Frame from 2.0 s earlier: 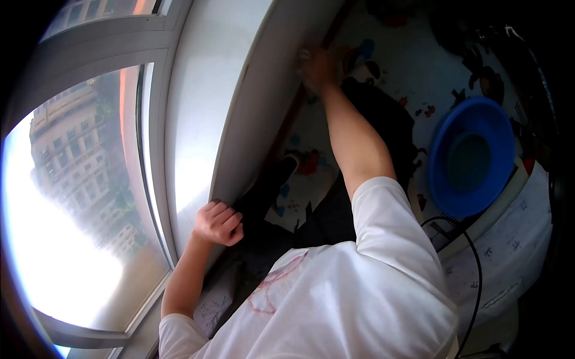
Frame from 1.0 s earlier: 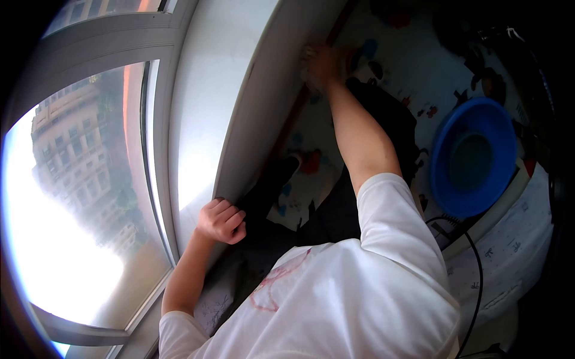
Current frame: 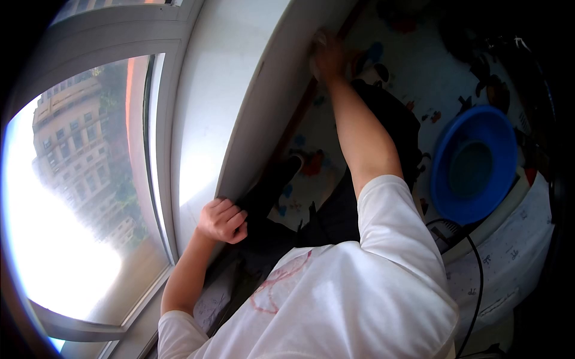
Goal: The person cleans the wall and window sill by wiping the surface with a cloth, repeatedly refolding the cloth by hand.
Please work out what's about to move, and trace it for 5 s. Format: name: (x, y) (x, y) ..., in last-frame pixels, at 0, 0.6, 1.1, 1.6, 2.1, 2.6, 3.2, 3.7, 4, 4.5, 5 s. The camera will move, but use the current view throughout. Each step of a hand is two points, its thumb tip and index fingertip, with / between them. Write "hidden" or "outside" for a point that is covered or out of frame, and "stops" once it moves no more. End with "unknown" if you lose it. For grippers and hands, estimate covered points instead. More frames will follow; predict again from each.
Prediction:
beige cleaning cloth: (315, 54) (318, 63) (319, 52) (319, 53) (317, 52) (317, 57) (317, 60) (315, 62) (318, 61) (337, 77) (324, 82)
right hand: (325, 45)/(320, 33) (326, 52)/(320, 39) (326, 50)/(321, 40) (322, 48)/(320, 36) (320, 47)/(318, 35) (321, 50)/(320, 39) (322, 45)/(322, 33) (320, 43)/(328, 35) (334, 38)/(341, 37) (351, 53)/(348, 54) (348, 49)/(341, 51)

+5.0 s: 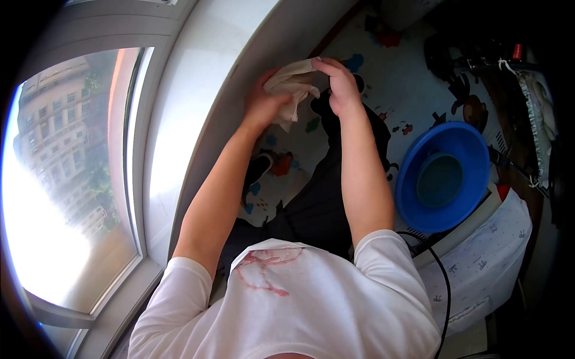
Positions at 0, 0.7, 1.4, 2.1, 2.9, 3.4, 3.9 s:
beige cleaning cloth: (293, 86) (291, 78) (285, 64) (284, 73) (285, 75) (283, 71) (285, 76)
left hand: (289, 96)/(279, 72) (298, 119)/(287, 86) (202, 173)/(190, 149) stops
right hand: (319, 58)/(313, 59) (298, 63)/(300, 55) (293, 47)/(303, 36) (292, 55)/(300, 42) stops

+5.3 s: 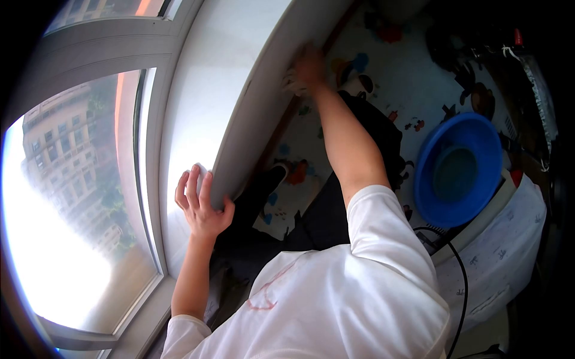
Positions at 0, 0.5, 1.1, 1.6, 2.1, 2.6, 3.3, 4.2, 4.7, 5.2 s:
beige cleaning cloth: (295, 79) (293, 79) (292, 74) (292, 80) (283, 97) (279, 92) (283, 91) (280, 90) (282, 93) (277, 97)
right hand: (297, 62)/(301, 54) (294, 64)/(302, 51) (294, 61)/(305, 47) (292, 59)/(303, 43) (291, 76)/(301, 61) (281, 83)/(289, 64) (288, 82)/(293, 64) (280, 80)/(290, 63) (283, 82)/(288, 65) (281, 89)/(285, 72)

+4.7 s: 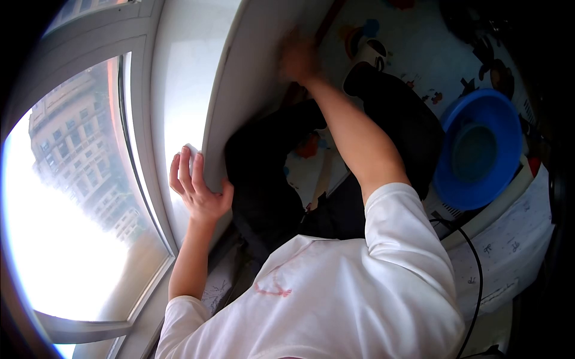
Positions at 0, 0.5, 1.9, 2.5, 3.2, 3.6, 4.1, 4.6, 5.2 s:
beige cleaning cloth: (283, 61) (277, 66) (279, 71) (280, 75) (283, 69) (281, 69) (285, 76) (299, 46) (298, 56)
right hand: (283, 50)/(287, 31) (281, 56)/(284, 39) (279, 38)/(281, 31) (279, 42)/(278, 34) (280, 43)/(278, 34) (277, 43)/(276, 36) (281, 44)/(280, 39) (299, 26)/(297, 20) (297, 31)/(297, 15)

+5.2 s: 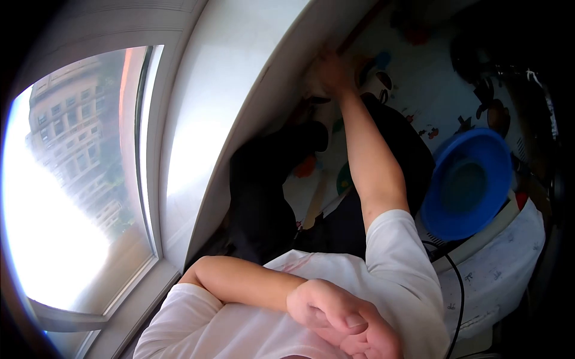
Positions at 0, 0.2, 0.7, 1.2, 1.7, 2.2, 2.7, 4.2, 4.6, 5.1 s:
left hand: (346, 319)/outside (307, 273)/(313, 278) (267, 234)/(254, 236) (180, 340)/(178, 262) unknown
right hand: (318, 57)/(320, 41) (317, 64)/(317, 51) (318, 63)/(320, 49) (325, 53)/(329, 39) (323, 53)/(331, 37) (320, 59)/(329, 38) (322, 57)/(324, 38) (324, 56)/(334, 35) stops

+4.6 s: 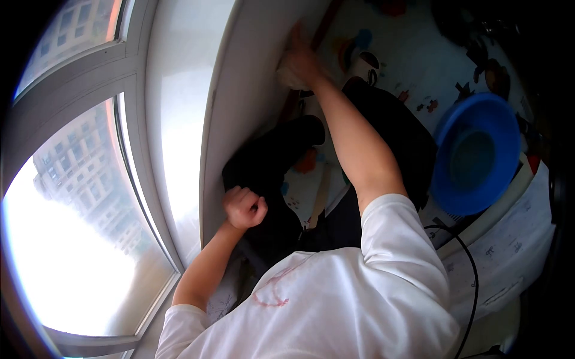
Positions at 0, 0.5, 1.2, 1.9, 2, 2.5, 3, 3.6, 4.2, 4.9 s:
beige cleaning cloth: (288, 72) (287, 84) (289, 71) (287, 76) (291, 69) (289, 76) (285, 39) (286, 33) (304, 91) (302, 88)
left hand: (259, 199)/(253, 206) (260, 197)/(253, 205) (259, 197)/(253, 204) (260, 197)/(254, 204) (260, 198)/(253, 204) (261, 198)/(254, 205) (262, 200)/(256, 205) (263, 199)/(257, 205) (267, 197)/(262, 176) (269, 57)/(278, 49)
right hand: (288, 51)/(298, 25) (283, 51)/(298, 27) (288, 52)/(298, 25) (291, 51)/(297, 28) (291, 49)/(298, 26) (290, 51)/(296, 29) (289, 15)/outside (292, 21)/outside (322, 54)/(327, 40) (304, 70)/(299, 51)

